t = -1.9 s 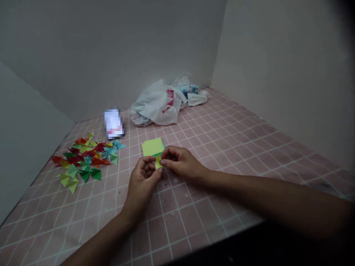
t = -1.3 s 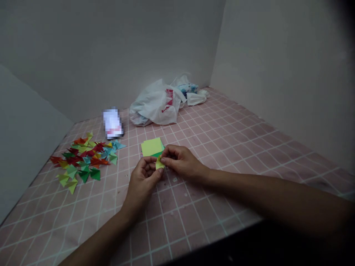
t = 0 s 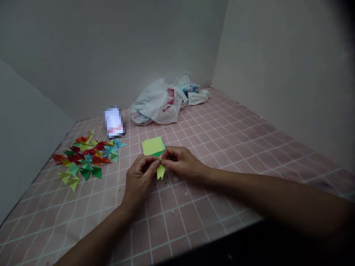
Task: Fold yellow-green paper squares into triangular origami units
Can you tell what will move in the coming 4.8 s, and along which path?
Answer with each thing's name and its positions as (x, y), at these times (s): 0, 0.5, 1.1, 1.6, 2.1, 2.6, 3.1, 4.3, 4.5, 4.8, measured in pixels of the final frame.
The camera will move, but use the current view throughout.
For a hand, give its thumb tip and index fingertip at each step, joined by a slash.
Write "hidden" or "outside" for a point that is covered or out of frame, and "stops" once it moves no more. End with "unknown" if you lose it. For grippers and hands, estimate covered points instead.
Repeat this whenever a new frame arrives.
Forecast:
yellow-green folded origami piece: (161, 168) (161, 170) (160, 171) (160, 170) (162, 171) (163, 163) (157, 159) (156, 155) stops
left hand: (159, 161)/(159, 163) (161, 160)/(160, 165) (160, 160)/(159, 165) (161, 161)/(159, 165) (163, 163)/(161, 166) (165, 166)/(161, 161) (158, 162)/(152, 154) (158, 159)/(152, 150) (158, 161)/(153, 151) (157, 159)/(154, 156)
right hand: (160, 163)/(165, 165) (160, 164)/(166, 166) (160, 165)/(165, 167) (160, 163)/(164, 166) (160, 162)/(165, 164) (164, 155)/(167, 159) (162, 154)/(167, 156) (160, 156)/(165, 160) (161, 154)/(163, 160) (162, 152)/(164, 158)

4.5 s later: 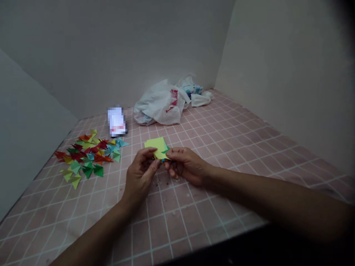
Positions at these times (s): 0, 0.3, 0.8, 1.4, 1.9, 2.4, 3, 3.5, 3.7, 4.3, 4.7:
yellow-green folded origami piece: (160, 155) (158, 156) (161, 160) (161, 159) (161, 159) (163, 163) (165, 159) (166, 161) (165, 163) (159, 159) (159, 158)
left hand: (160, 161)/(156, 151) (160, 160)/(157, 156) (163, 162)/(161, 161) (162, 163)/(158, 162) (160, 162)/(155, 159) (165, 163)/(157, 156) (167, 164)/(167, 168) (163, 161)/(160, 160) (162, 161)/(161, 162) stops
right hand: (164, 155)/(166, 160) (165, 152)/(167, 158) (162, 164)/(167, 163) (164, 164)/(165, 160) (166, 163)/(166, 162) (162, 160)/(165, 160) (164, 155)/(170, 160) (164, 153)/(171, 159) (164, 154)/(170, 160) (163, 155)/(168, 160) (163, 161)/(164, 160)

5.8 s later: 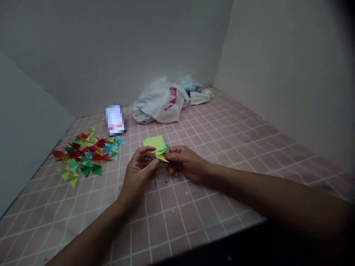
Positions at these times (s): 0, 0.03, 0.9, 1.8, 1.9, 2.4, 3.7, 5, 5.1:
yellow-green folded origami piece: (159, 155) (160, 156) (160, 163) (159, 158) (160, 159) (161, 159) (163, 156) (160, 158) (160, 158)
left hand: (160, 159)/(154, 152) (160, 159)/(155, 153) (157, 161)/(159, 160) (159, 159)/(155, 158) (160, 159)/(156, 158) (161, 160)/(160, 157) (163, 162)/(160, 159) (157, 163)/(157, 161) (156, 161)/(157, 159)
right hand: (162, 156)/(166, 161) (162, 157)/(166, 162) (161, 159)/(166, 164) (161, 158)/(163, 156) (161, 158)/(163, 155) (161, 157)/(166, 159) (164, 163)/(166, 161) stops

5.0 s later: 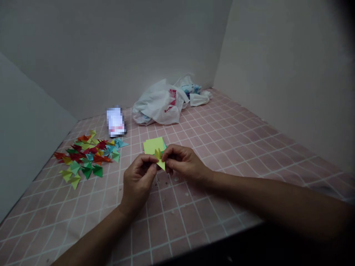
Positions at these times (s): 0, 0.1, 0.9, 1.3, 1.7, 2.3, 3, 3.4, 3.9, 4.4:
left hand: (157, 164)/(157, 162) (156, 163)/(157, 161) (159, 163)/(150, 153) (158, 161)/(149, 152) (158, 161)/(153, 153) (160, 164)/(152, 156) (159, 162)/(157, 159) (161, 162)/(159, 160) (159, 162)/(158, 159) (159, 163)/(156, 161)
right hand: (164, 163)/(163, 160) (164, 163)/(164, 161) (161, 162)/(165, 161) (163, 156)/(165, 156) (161, 158)/(164, 162) (161, 160)/(163, 163) (161, 163)/(166, 168) (160, 160)/(168, 167) (159, 161)/(167, 167) (160, 161)/(164, 163)

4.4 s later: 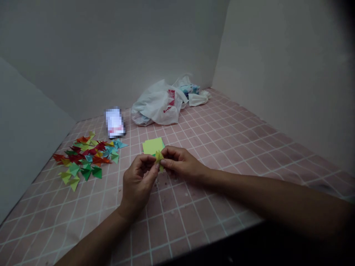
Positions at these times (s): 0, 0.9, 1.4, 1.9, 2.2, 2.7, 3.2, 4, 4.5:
left hand: (158, 164)/(155, 161) (159, 168)/(153, 156) (160, 162)/(154, 159) (160, 163)/(156, 162) (156, 163)/(156, 161) (157, 162)/(150, 158) (164, 164)/(162, 168) (165, 163)/(164, 171) (166, 165)/(161, 172)
right hand: (159, 162)/(163, 163) (159, 160)/(162, 162) (159, 162)/(164, 159) (161, 164)/(163, 160) (162, 164)/(162, 162) (161, 160)/(161, 157) (159, 161)/(164, 163) (163, 152)/(170, 160) (163, 154)/(169, 163)

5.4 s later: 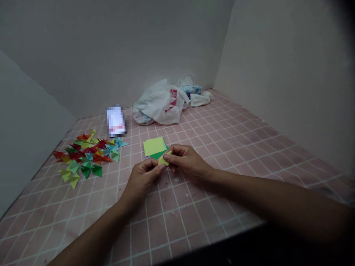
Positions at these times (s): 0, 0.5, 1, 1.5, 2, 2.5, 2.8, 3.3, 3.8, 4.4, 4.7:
yellow-green folded origami piece: (164, 160) (165, 154) (163, 156) (162, 161) (166, 167) (163, 165) (161, 162) (158, 159) (160, 162) (162, 161) (160, 163)
left hand: (167, 163)/(162, 172) (156, 156)/(158, 167) (159, 160)/(156, 169) (160, 162)/(158, 171) (162, 166)/(162, 175) (160, 161)/(155, 173) (156, 159)/(153, 171) (156, 157)/(153, 167) (158, 159)/(157, 169) (158, 159)/(154, 172) (157, 158)/(153, 172)
right hand: (163, 155)/(169, 160) (166, 147)/(173, 154) (167, 149)/(170, 159) (166, 152)/(166, 165) (161, 162)/(168, 167) (161, 159)/(166, 164) (162, 155)/(169, 161) (165, 145)/(168, 155) (161, 156)/(166, 162) (163, 154)/(168, 162) (161, 158)/(166, 162)

